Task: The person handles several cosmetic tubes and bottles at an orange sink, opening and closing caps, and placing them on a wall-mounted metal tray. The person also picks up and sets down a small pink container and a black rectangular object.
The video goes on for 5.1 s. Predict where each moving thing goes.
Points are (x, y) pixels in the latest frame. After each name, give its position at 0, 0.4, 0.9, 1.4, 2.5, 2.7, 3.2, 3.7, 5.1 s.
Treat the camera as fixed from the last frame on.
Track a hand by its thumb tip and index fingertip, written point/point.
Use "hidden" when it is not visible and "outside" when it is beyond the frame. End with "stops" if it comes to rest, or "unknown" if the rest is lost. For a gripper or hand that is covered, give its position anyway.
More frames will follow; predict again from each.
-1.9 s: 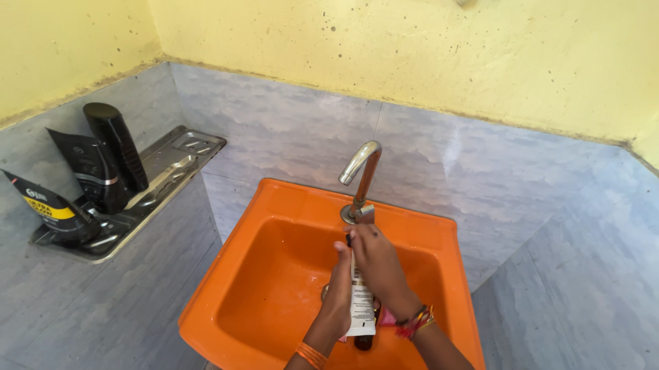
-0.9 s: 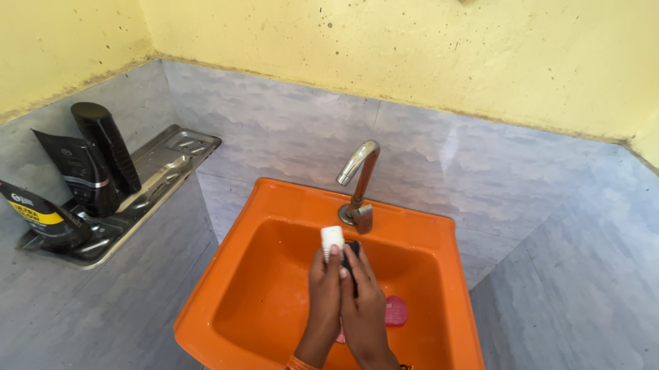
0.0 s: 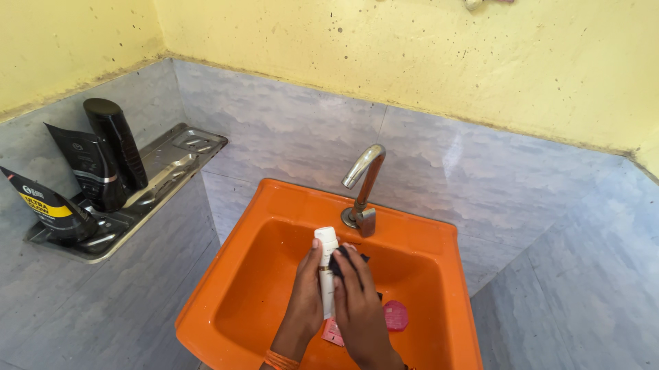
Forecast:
white cosmetic tube with gold band: (328, 272) (334, 274) (336, 274) (337, 275) (342, 271) (344, 288) (346, 281) (344, 269) (346, 323)
dark wiping cloth: (344, 262) (358, 267) (361, 270) (363, 268) (348, 283) (348, 265) (355, 247) (353, 289) (351, 280)
left hand: (313, 242)/(340, 244) (339, 251)/(342, 251) (346, 253)/(349, 257) (350, 253)/(350, 253) (323, 246)/(341, 237) (322, 248)/(347, 237) (309, 252)/(340, 236) (326, 240)/(336, 232) (343, 308)/(349, 309)
right hand: (336, 280)/(338, 252) (354, 269)/(355, 251) (359, 267)/(356, 253) (363, 264)/(360, 248) (342, 297)/(338, 270) (349, 276)/(347, 248) (362, 255)/(353, 242) (343, 297)/(345, 274) (353, 285)/(350, 273)

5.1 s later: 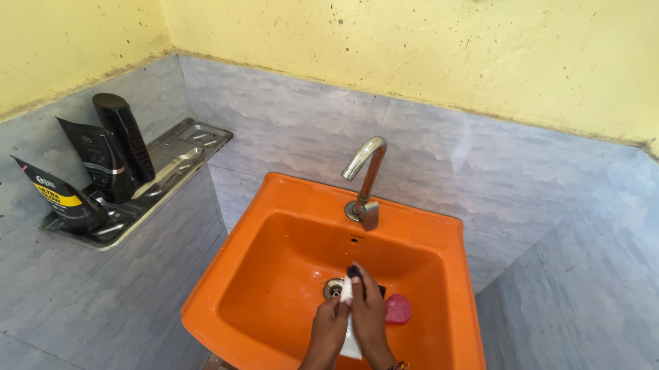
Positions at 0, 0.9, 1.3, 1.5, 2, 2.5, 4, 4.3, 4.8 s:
white cosmetic tube with gold band: (349, 317) (340, 264) (338, 255) (326, 263) (348, 295) (313, 260) (314, 259) (311, 261) (334, 289)
dark wiping cloth: (354, 274) (343, 279) (342, 269) (333, 281) (346, 256) (330, 268) (329, 256) (320, 275) (330, 237)
left hand: (347, 302)/(353, 303) (316, 247)/(345, 252) (331, 228)/(342, 236) (322, 224)/(324, 227) (330, 244)/(349, 242) (297, 232)/(313, 244) (307, 248)/(323, 248) (290, 234)/(300, 230) (318, 250)/(329, 243)
right hand: (357, 279)/(354, 267) (334, 277)/(354, 246) (336, 266)/(348, 236) (328, 284)/(332, 256) (349, 236)/(344, 222) (325, 269)/(323, 264) (322, 257)/(321, 244) (311, 280)/(314, 260) (324, 232)/(324, 222)

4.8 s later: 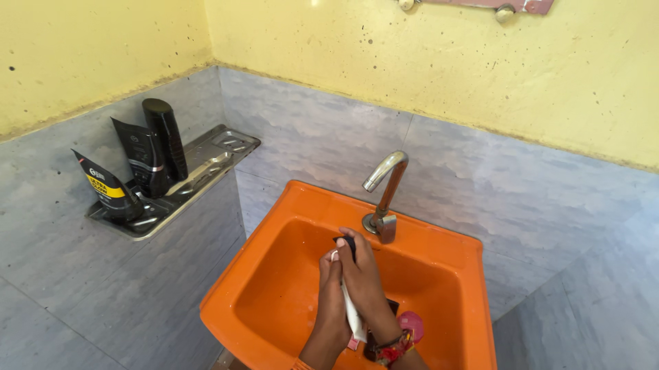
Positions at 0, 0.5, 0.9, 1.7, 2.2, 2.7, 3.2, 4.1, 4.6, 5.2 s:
white cosmetic tube with gold band: (348, 298) (322, 259) (356, 325) (352, 292) (377, 291) (375, 290) (376, 289) (364, 263) (351, 246) (333, 222)
dark wiping cloth: (347, 247) (339, 279) (345, 269) (366, 288) (375, 283) (380, 280) (385, 278) (391, 263) (391, 264) (346, 223)
left hand: (335, 258)/(346, 252) (304, 228)/(312, 228) (331, 267)/(361, 263) (341, 266)/(344, 258) (357, 257)/(369, 247) (361, 251)/(372, 239) (361, 248)/(373, 235) (374, 252)/(375, 246) (334, 222)/(353, 215) (315, 212)/(350, 210)
right hand: (342, 241)/(342, 231) (334, 277)/(329, 263) (335, 266)/(332, 250) (364, 286)/(352, 282) (397, 273)/(368, 276) (393, 276)/(368, 273) (394, 274)/(370, 272) (384, 248)/(365, 257) (393, 261)/(391, 243) (344, 234)/(339, 203)

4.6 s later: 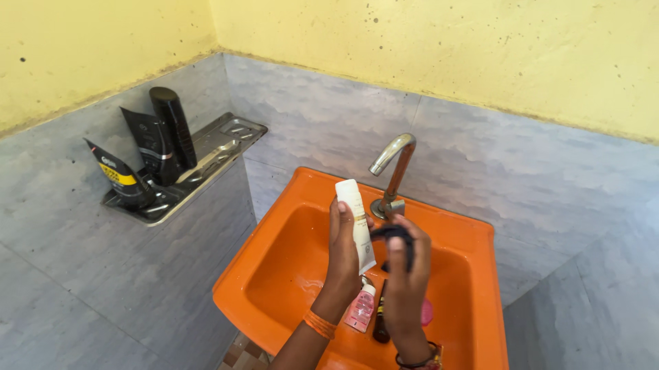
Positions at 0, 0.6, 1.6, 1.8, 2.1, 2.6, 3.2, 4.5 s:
white cosmetic tube with gold band: (356, 226) (338, 202) (382, 216) (364, 230) (356, 251) (360, 253) (366, 228) (346, 269)
dark wiping cloth: (396, 244) (350, 202) (391, 212) (378, 219) (372, 238) (367, 240) (362, 225) (353, 277)
left hand: (338, 203)/(359, 195) (319, 192)/(355, 190) (360, 200)/(383, 201) (351, 200)/(369, 200) (335, 205)/(357, 210) (341, 209)/(355, 218) (335, 223)/(373, 222) (334, 250)/(355, 258)
right hand: (398, 240)/(397, 222) (348, 213)/(343, 182) (403, 206)/(383, 204) (383, 217)/(368, 205) (363, 236)/(360, 218) (352, 249)/(370, 226) (352, 236)/(350, 200) (349, 277)/(345, 269)

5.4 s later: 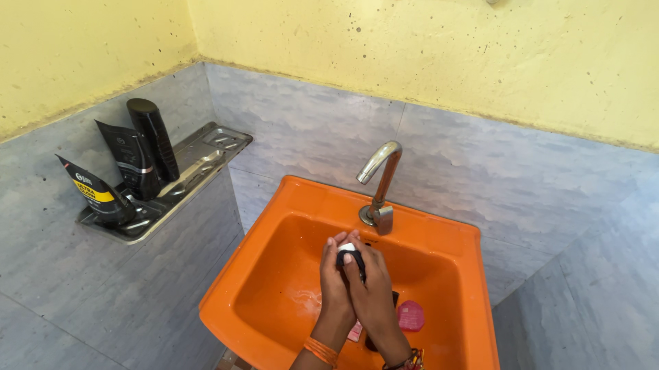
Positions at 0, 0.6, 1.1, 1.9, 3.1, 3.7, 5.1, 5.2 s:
white cosmetic tube with gold band: (348, 262) (394, 290) (402, 291) (407, 294) (375, 275) (369, 272) (360, 257) (362, 268)
dark wiping cloth: (351, 263) (394, 264) (389, 279) (394, 284) (389, 258) (383, 256) (378, 252) (377, 252)
left hand: (327, 242)/(349, 235) (391, 294)/(374, 246) (315, 233)/(361, 222) (376, 260)/(374, 225) (391, 291)/(362, 256) (376, 295)/(356, 258) (350, 243)/(367, 241) (353, 251)/(372, 249)
right hand: (349, 258)/(353, 240) (405, 258)/(386, 242) (419, 256)/(392, 238) (429, 261)/(395, 242) (401, 252)/(388, 232) (369, 249)/(388, 222) (381, 245)/(379, 230) (385, 237)/(381, 222)

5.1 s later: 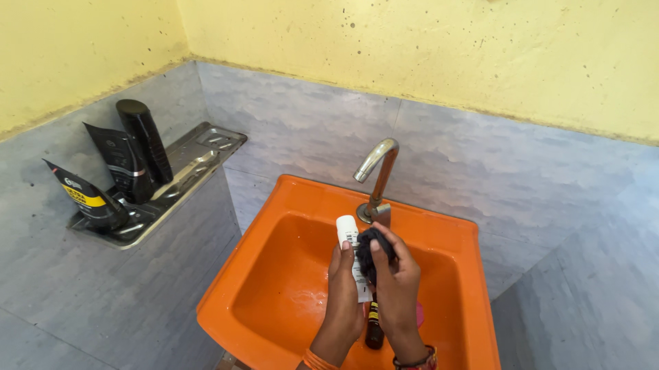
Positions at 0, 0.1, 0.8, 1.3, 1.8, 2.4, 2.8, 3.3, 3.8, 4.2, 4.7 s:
white cosmetic tube with gold band: (354, 258) (357, 268) (381, 259) (380, 292) (362, 314) (342, 296) (339, 296) (324, 277) (348, 293) (330, 280) (354, 297)
dark wiping cloth: (373, 252) (372, 252) hidden hidden (342, 305) (360, 291) (349, 278) (336, 290) (351, 262) (348, 313) (341, 305)
left hand: (345, 244)/(361, 241) (347, 252)/(366, 249) (383, 274)/(365, 237) (364, 260)/(365, 242) (345, 258)/(336, 276) (324, 247)/(324, 264) (330, 255)/(348, 260) (298, 240)/(319, 248) (332, 249)/(351, 250) (313, 244)/(318, 251) (362, 251)/(357, 252)
right hand: (375, 246)/(373, 230) (379, 237)/(375, 222) (390, 247)/(368, 245) (393, 258)/(361, 266) (367, 274)/(342, 296) (345, 295)/(349, 279) (340, 287)/(347, 257) (327, 305)/(327, 280) (348, 257)/(350, 244) (351, 293)/(339, 298) (365, 276)/(345, 287)

